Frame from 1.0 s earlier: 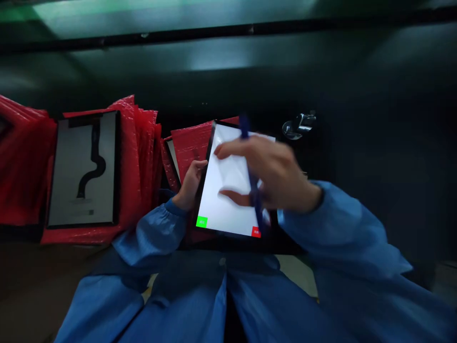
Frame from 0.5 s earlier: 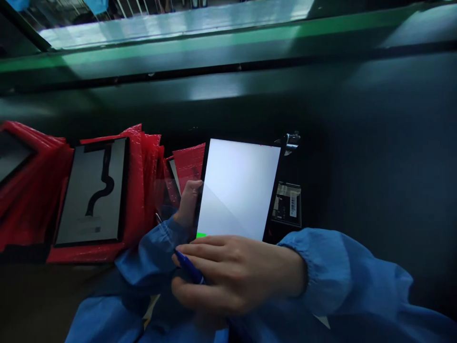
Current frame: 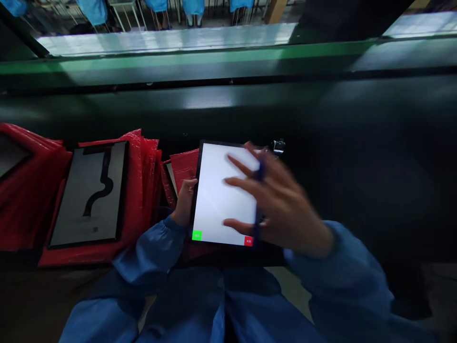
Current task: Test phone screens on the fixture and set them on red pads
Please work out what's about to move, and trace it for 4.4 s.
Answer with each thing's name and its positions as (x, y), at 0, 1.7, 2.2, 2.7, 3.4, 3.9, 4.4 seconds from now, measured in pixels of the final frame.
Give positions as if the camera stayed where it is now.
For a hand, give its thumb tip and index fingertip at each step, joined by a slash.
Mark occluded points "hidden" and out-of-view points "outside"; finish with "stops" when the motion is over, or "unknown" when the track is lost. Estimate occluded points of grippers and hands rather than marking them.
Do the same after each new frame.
tablet screen panel with black ribbon cable: (227, 194) hidden (198, 153) (227, 222) (245, 292) (216, 196) (214, 192)
blue pen: (259, 195) (293, 197) (282, 184) (267, 167) (257, 176) (292, 170) (256, 196)
orange flex test cable: hidden hidden hidden hidden hidden (258, 182) (241, 191)
right hand: (217, 222)/(207, 189) (281, 187)/(275, 186) unknown

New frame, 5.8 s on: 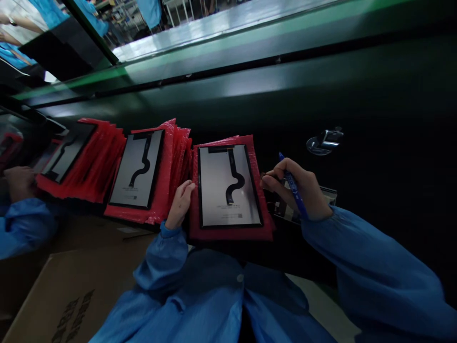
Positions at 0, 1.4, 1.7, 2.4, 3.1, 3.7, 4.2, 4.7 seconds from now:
tablet screen panel with black ribbon cable: (228, 186) hidden (141, 166) stops
tablet screen panel with black ribbon cable: (198, 171) (198, 171) (198, 171) (228, 177) (228, 178) (236, 201) stops
blue pen: (293, 187) (282, 188) (289, 186) (256, 199) (286, 181) (283, 185) (284, 191) (274, 191)
red bubble-wrap pad: (230, 191) hidden (141, 165) stops
red bubble-wrap pad: (192, 175) (192, 175) (192, 175) (229, 184) (230, 184) (236, 207) stops
orange flex test cable: (267, 174) (259, 178) (271, 175) (235, 186) (238, 183) (258, 186) (257, 181) (248, 185)
right hand: (260, 177)/(278, 180) (255, 181)/(263, 179) (260, 175)/(266, 164) (220, 193)/(239, 202) (256, 169)/(256, 174) (255, 188)/(274, 179) (253, 176)/(258, 179) (242, 186)/(250, 188)

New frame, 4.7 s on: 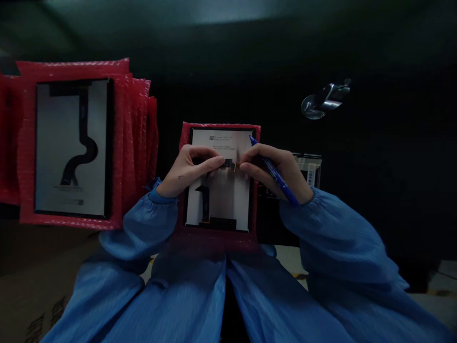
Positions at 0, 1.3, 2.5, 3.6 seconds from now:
blue pen: (274, 171) (266, 176) (268, 177) (315, 226)
left hand: (228, 158)/(222, 168) (235, 166)/(230, 169) (234, 164)/(230, 168) (182, 193)/(184, 199)
right hand: (234, 169)/(242, 167) (231, 165)/(237, 167) (232, 163)/(237, 166) (273, 198)/(275, 174)

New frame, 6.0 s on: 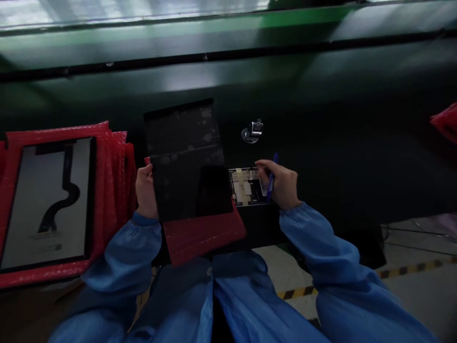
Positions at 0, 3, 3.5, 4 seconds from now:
tablet screen panel with black ribbon cable: (189, 162) (202, 174) (203, 168) (218, 191)
blue pen: (272, 177) (243, 170) (241, 201) (266, 158)
clear protective film: hidden (199, 156) (191, 192) (213, 175)
left hand: (153, 163)/(165, 164) (168, 173)/(181, 173) (164, 177)/(176, 176) (193, 183)/(203, 185)
right hand: (259, 165)/(253, 162) (209, 165)/(217, 172) (221, 216)/(222, 228) (217, 144)/(230, 161)

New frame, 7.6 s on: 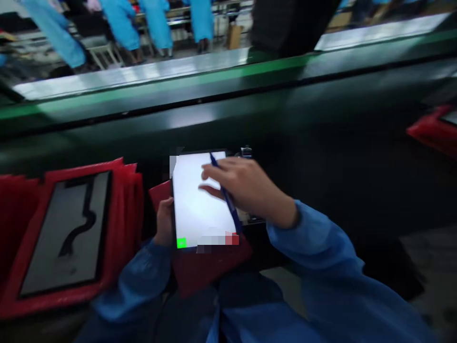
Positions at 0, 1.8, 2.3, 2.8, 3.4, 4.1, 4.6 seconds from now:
tablet screen panel with black ribbon cable: (204, 200) hidden hidden hidden (198, 224) (192, 229) (193, 221)
blue pen: (226, 193) (267, 202) (266, 201) (264, 203) (236, 198) (251, 174) (236, 198)
orange flex test cable: hidden hidden hidden hidden hidden (229, 193) (216, 201)
right hand: (199, 189)/(201, 175) (252, 192)/(250, 193) (251, 191)/(248, 191) (250, 192)/(248, 191) (214, 191)/(214, 191) (228, 179)/(229, 165) (212, 202)/(228, 196)

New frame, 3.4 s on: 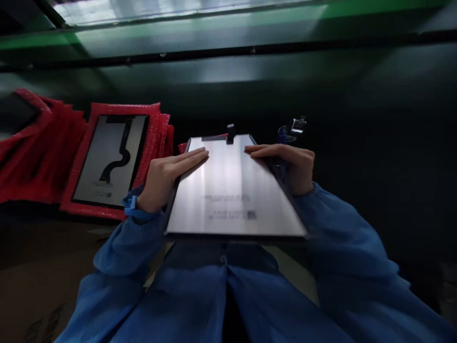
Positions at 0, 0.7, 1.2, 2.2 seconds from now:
tablet screen panel with black ribbon cable: (230, 186) (219, 190) (219, 184) (218, 184)
blue pen: (283, 170) (305, 149) (279, 171) (256, 184)
orange flex test cable: hidden (268, 165) (253, 169) (238, 180)
left hand: (199, 170)/(210, 160) (193, 180)/(205, 166) (198, 178)/(202, 159) (238, 184)/(233, 186)
right hand: (257, 157)/(256, 157) (273, 148)/(279, 133) (250, 169)/(268, 167) (235, 180)/(248, 182)

